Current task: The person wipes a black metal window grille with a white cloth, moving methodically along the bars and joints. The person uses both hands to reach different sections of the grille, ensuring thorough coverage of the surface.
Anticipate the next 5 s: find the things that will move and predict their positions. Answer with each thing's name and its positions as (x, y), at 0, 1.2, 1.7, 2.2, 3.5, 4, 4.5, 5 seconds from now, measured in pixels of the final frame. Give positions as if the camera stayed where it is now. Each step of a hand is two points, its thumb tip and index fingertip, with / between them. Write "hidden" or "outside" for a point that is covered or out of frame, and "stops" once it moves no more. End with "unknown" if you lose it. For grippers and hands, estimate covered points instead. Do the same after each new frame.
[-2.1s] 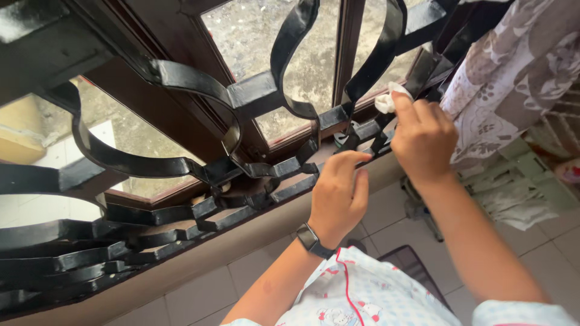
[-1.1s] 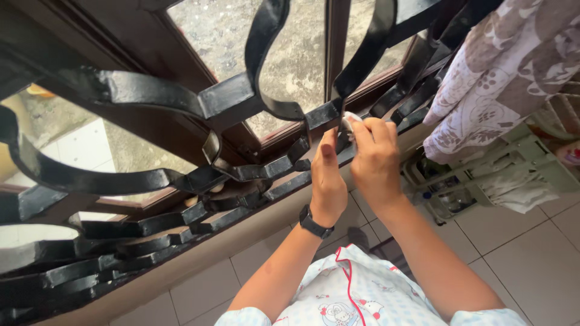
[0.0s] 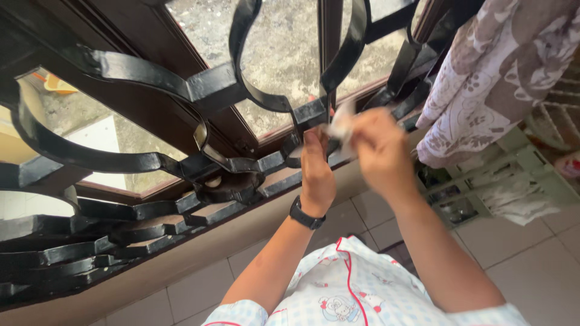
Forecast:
white cloth: (343, 124) (344, 137) (357, 133) (355, 139) (397, 92) (353, 141) (368, 137) (375, 135)
left hand: (304, 133)/(327, 106) (297, 139)/(325, 111) (296, 141)/(320, 113) (301, 151)/(309, 127) (363, 158)/(353, 131) (363, 160)/(356, 134) (356, 164)/(345, 135) (360, 167)/(347, 136)
right hand: (355, 132)/(345, 121) (348, 156)/(339, 130) (361, 150)/(354, 122) (368, 140)/(361, 124) (393, 97)/(392, 83) (364, 130)/(359, 125) (370, 142)/(368, 133) (384, 146)/(373, 123)

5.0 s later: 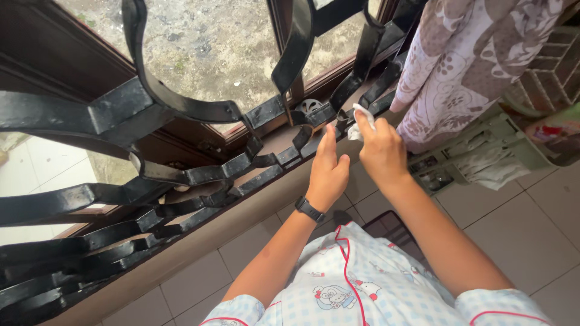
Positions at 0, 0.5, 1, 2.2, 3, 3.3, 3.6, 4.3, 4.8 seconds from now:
white cloth: (359, 122) (317, 161) (284, 167) (295, 145) (289, 144) (306, 141) (284, 179) (264, 160) (261, 144)
left hand: (345, 156)/(329, 125) (324, 181)/(318, 167) (285, 180)/(272, 165) (293, 178)/(289, 152) (273, 167)/(282, 151) (276, 174)/(283, 162) (284, 186)/(276, 171) (267, 167)/(263, 152) (256, 156)/(255, 150)
right hand: (368, 133)/(356, 110) (330, 172)/(314, 154) (295, 181)/(281, 155) (307, 166)/(296, 140) (300, 158)/(288, 141) (313, 159)/(304, 151) (291, 188)/(285, 177) (302, 177)/(296, 172) (301, 179)/(291, 177)

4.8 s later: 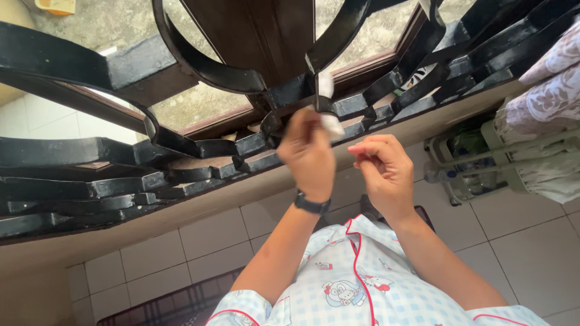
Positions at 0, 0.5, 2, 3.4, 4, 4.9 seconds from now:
white cloth: (327, 110) (335, 156) (373, 84) (294, 136) (313, 155) (330, 136)
left hand: (318, 123)/(320, 116) (327, 151)/(326, 133) (336, 145)/(320, 115) (271, 170)/(277, 153) (284, 167)/(287, 157) (303, 168)/(305, 159)
right hand: (361, 157)/(353, 152) (341, 157)/(339, 143) (385, 113)/(365, 97) (315, 158)/(301, 138) (311, 180)/(296, 160) (324, 153)/(317, 141)

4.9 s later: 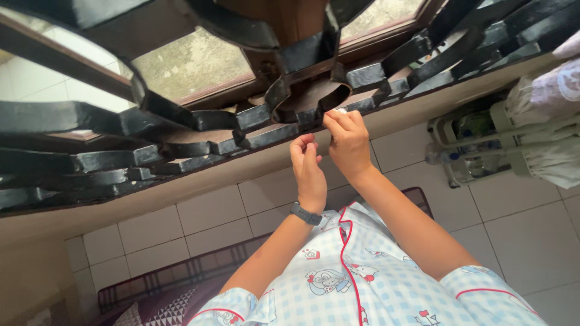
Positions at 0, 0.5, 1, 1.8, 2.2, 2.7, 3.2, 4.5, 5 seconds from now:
white cloth: (340, 111) (349, 108) (358, 104) (398, 119) (384, 100) (478, 83) (469, 88) hidden hidden
small round container with white slotted lid: (446, 41) (446, 41) (446, 41) (446, 41) (446, 41) (446, 41) (446, 41) (446, 41) (457, 80)
left hand: (310, 145)/(312, 136) (319, 139)/(320, 129) (322, 141)/(321, 132) (349, 138)/(351, 129) (361, 137)/(364, 128) (419, 140)/(420, 132) (436, 136)/(435, 124) (410, 106)/(418, 81) (414, 85)/(417, 62)
right hand: (333, 130)/(326, 116) (322, 119)/(320, 111) (361, 120)/(356, 103) (400, 123)/(397, 115) (396, 110)/(389, 100) (477, 89)/(474, 85) (476, 93)/(472, 90) (479, 61)/(474, 55) (466, 53)/(461, 46)

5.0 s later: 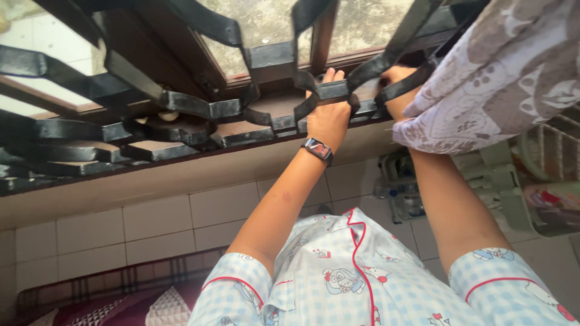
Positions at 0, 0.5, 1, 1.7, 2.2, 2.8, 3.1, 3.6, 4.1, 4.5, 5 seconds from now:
white cloth: hidden hidden hidden hidden (364, 102) (335, 122) (319, 122) (319, 113) hidden hidden hidden
small round container with white slotted lid: (326, 79) (312, 75) (307, 65) (325, 81) (321, 74) stops
left hand: (341, 102)/(344, 81) (332, 97)/(308, 66) (342, 92)/(328, 50) (344, 84)/(341, 71) (327, 101)/(333, 93) (332, 128)/(330, 114) (317, 120)/(314, 111) (312, 107)/(313, 113) (323, 95)/(319, 80) (322, 98)/(321, 85) (335, 97)/(337, 86)
right hand: (382, 80)/(379, 74) (357, 76)/(352, 68) (374, 93)/(370, 86) (378, 94)/(374, 88) (378, 120)/(369, 104) (338, 131)/(343, 123) (337, 130)/(335, 124) (357, 128)/(357, 124) (355, 104)/(359, 87) (359, 104)/(369, 88) (363, 102)/(381, 84)

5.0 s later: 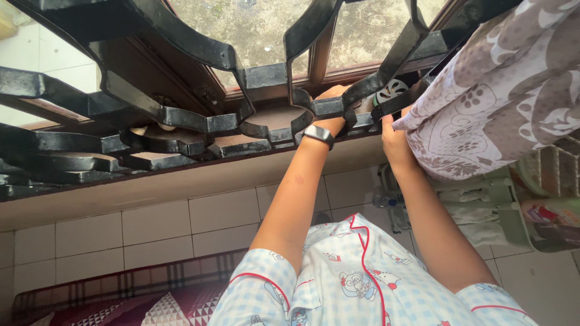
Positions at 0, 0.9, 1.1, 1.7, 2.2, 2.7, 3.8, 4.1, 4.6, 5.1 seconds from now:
white cloth: hidden (300, 109) (318, 111) (371, 91) (375, 119) hidden hidden (330, 103) (338, 106) (346, 108)
left hand: (355, 106)/(357, 95) (325, 121)/(319, 115) (342, 139)/(343, 126) (305, 146)/(306, 142) (303, 139)/(303, 136) (309, 144)/(297, 126) (313, 147)/(302, 116) (323, 149)/(306, 115) (316, 154)/(298, 121) (322, 156)/(312, 120)
right hand: (384, 112)/(403, 95) (374, 144)/(372, 136) (351, 147)/(349, 132) (340, 112)/(360, 97) (348, 118)/(353, 111) (347, 127)/(367, 114) (358, 118)/(359, 105) (342, 129)/(331, 110) (366, 121)/(383, 114) (350, 140)/(347, 136)

